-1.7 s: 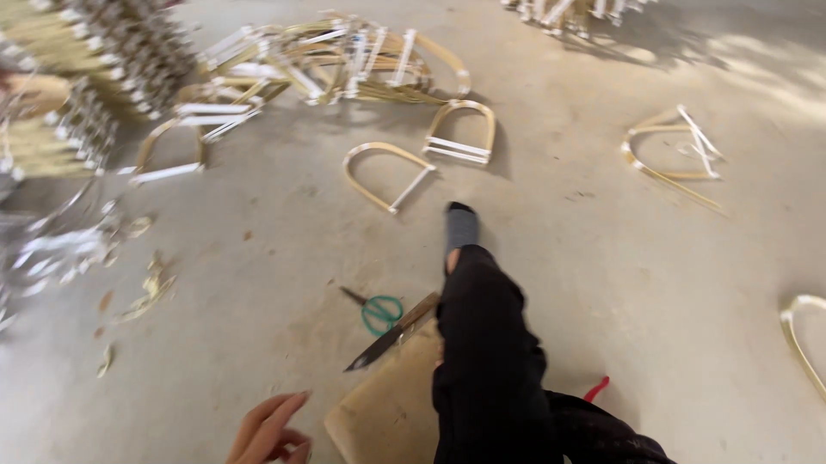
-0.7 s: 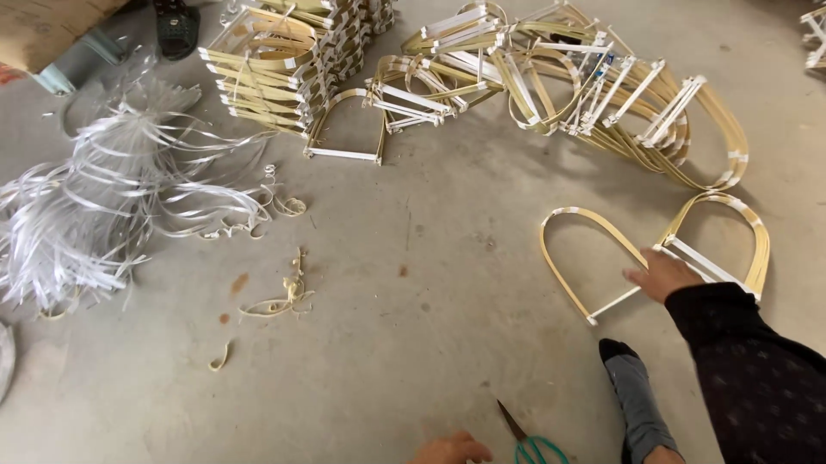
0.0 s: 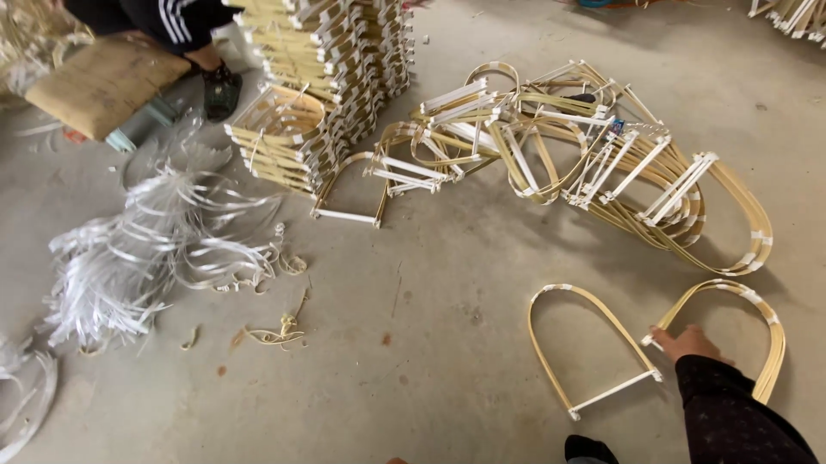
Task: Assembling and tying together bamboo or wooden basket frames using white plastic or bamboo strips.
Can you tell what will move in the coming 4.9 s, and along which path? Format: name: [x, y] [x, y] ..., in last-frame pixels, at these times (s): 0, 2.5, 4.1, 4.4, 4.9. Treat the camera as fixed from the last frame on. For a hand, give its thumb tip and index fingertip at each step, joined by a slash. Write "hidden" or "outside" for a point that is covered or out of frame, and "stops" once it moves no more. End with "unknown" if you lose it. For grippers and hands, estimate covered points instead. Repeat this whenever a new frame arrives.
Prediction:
left hand: [420, 460]/[420, 458] [329, 238]/[310, 211] [503, 197]/[499, 176] [524, 102]/[518, 76] [552, 103]/[548, 68]
right hand: [651, 329]/[686, 330] [454, 274]/[452, 275] [582, 131]/[583, 120] [575, 134]/[586, 118] [572, 139]/[584, 124]

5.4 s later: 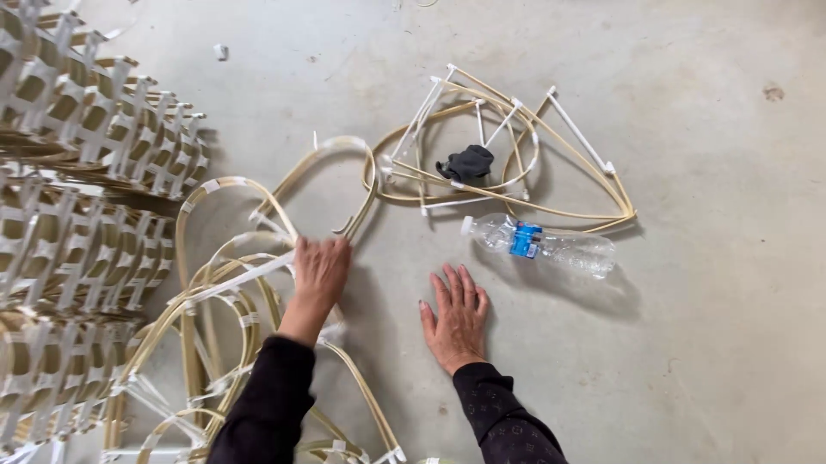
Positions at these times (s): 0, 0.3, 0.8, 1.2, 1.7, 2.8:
thin bamboo frame: [316, 193] [314, 340] [314, 329] stops
tangle of bamboo frames: [497, 152] [497, 152] [497, 152] [469, 156] [614, 110] hidden
black cloth: [466, 164] [466, 164] [466, 164] [434, 160] [651, 124] hidden
clear plastic water bottle: [539, 245] [539, 245] [539, 245] [527, 234] [621, 270] hidden
left hand: [346, 254]/[342, 256] [304, 418]/[299, 418] [416, 339]/[401, 321] [405, 338]/[394, 325] [409, 337]/[399, 324] [425, 344]/[419, 334]
right hand: [424, 306]/[435, 275] [422, 317]/[431, 286] [421, 297]/[430, 264] [418, 206]/[418, 158] [619, 155]/[640, 150] [620, 403]/[655, 379]

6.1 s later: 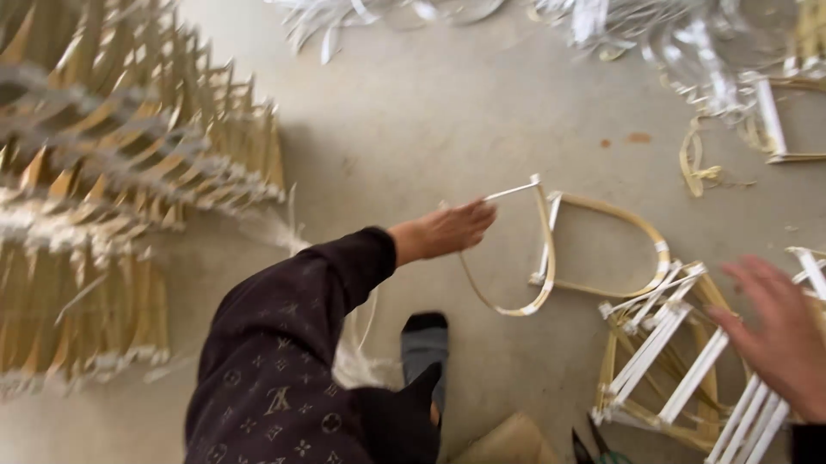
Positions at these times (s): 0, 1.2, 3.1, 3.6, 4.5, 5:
U-shaped bamboo frame: [508, 247] [560, 190] stops
bundle of white strips: [303, 258] [341, 227] [370, 243] [275, 392] [343, 326] [343, 326]
left hand: [460, 238]/[468, 229] [331, 238]/[343, 229] [382, 231]/[391, 218] [336, 355]/[347, 335] [323, 345]/[329, 327] [478, 312]/[476, 297]
right hand: [711, 312]/[731, 273] [615, 267]/[634, 234] unknown

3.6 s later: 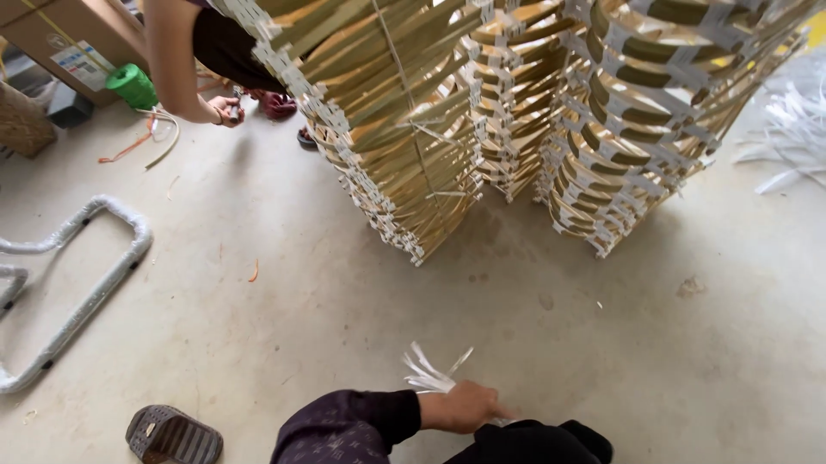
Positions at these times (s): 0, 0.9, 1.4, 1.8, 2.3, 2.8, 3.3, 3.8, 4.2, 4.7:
bundle of white strips: [465, 397] [615, 461] stops
left hand: [493, 419]/[515, 418] [506, 406]/[522, 401] outside outside outside outside outside outside outside outside

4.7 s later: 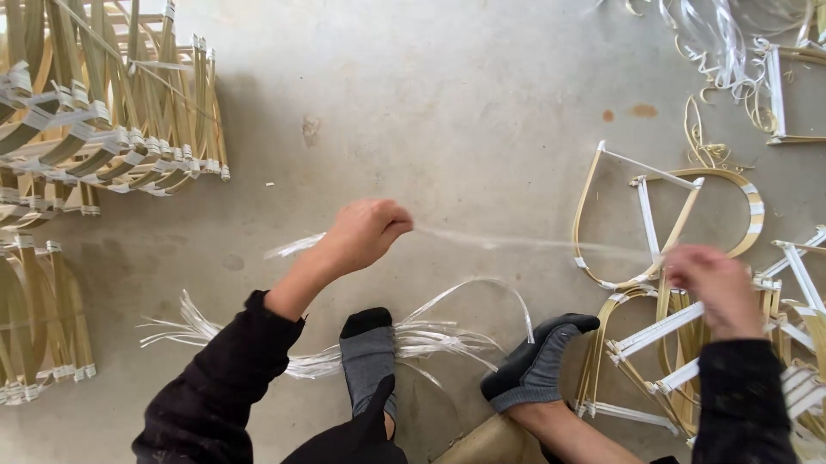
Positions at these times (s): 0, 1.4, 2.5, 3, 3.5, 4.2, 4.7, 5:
white tying strips: [516, 241] [383, 199] stops
U-shaped bamboo frame: [701, 222] [701, 222] [428, 207] [427, 208] [413, 206] stops
U-shaped bamboo frame: hidden hidden hidden hidden [732, 227] [489, 214] [494, 184] [442, 202]
double bamboo frame: hidden hidden hidden hidden [718, 217] [451, 212] [240, 115] [255, 137]
left hand: [409, 225]/[408, 225] [362, 218]/[359, 197] [375, 208]/[367, 187] [381, 219]/[368, 193] [430, 227]/[427, 202] [452, 307]/[475, 265] [214, 220]/[168, 184] [179, 223]/[139, 182]
right hand: [686, 253]/[688, 247] [584, 201]/[597, 174] [725, 279]/[752, 278] unknown

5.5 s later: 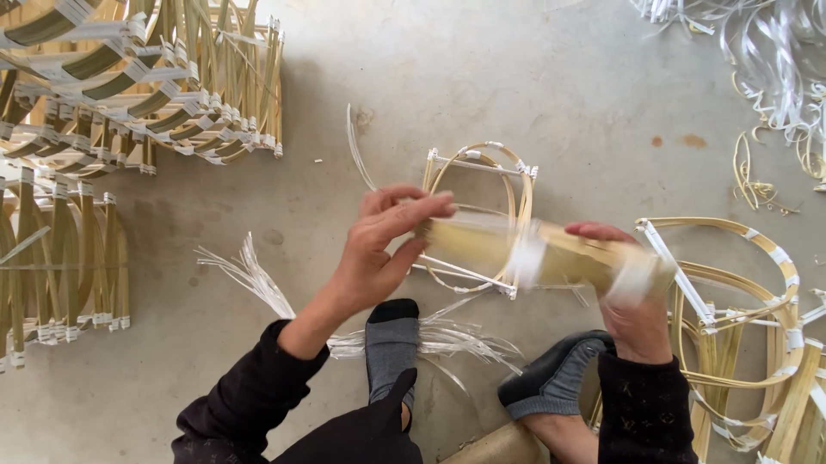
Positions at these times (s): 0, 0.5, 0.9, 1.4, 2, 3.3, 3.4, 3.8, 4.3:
double bamboo frame: [536, 255] [484, 215] [483, 226] [484, 229] [484, 229] hidden hidden hidden hidden
U-shaped bamboo frame: [723, 271] [723, 271] [723, 271] [700, 236] [487, 254] [487, 254] [487, 254] [487, 254] hidden
U-shaped bamboo frame: hidden [727, 330] [727, 330] [727, 330] [722, 333] [646, 273] [681, 251] [533, 244] [499, 234]
U-shaped bamboo frame: hidden [724, 336] [724, 336] [724, 336] [719, 339] [597, 257] [529, 200] [254, 133] [540, 249]
left hand: [426, 236]/[439, 189] [420, 197]/[434, 173] [432, 240]/[423, 210] [431, 231]/[423, 209] [431, 223]/[427, 200] [524, 352]/[541, 337] [458, 311]/[467, 289] [275, 287]/[279, 253] [458, 324]/[472, 319]
right hand: [584, 264]/[579, 236] [538, 254]/[545, 223] [561, 251]/[584, 224] [649, 290]/[655, 277] [617, 305]/[649, 279] [628, 366]/[641, 351] [729, 346]/[744, 330] [633, 226]/[610, 214] [663, 233]/[604, 218]

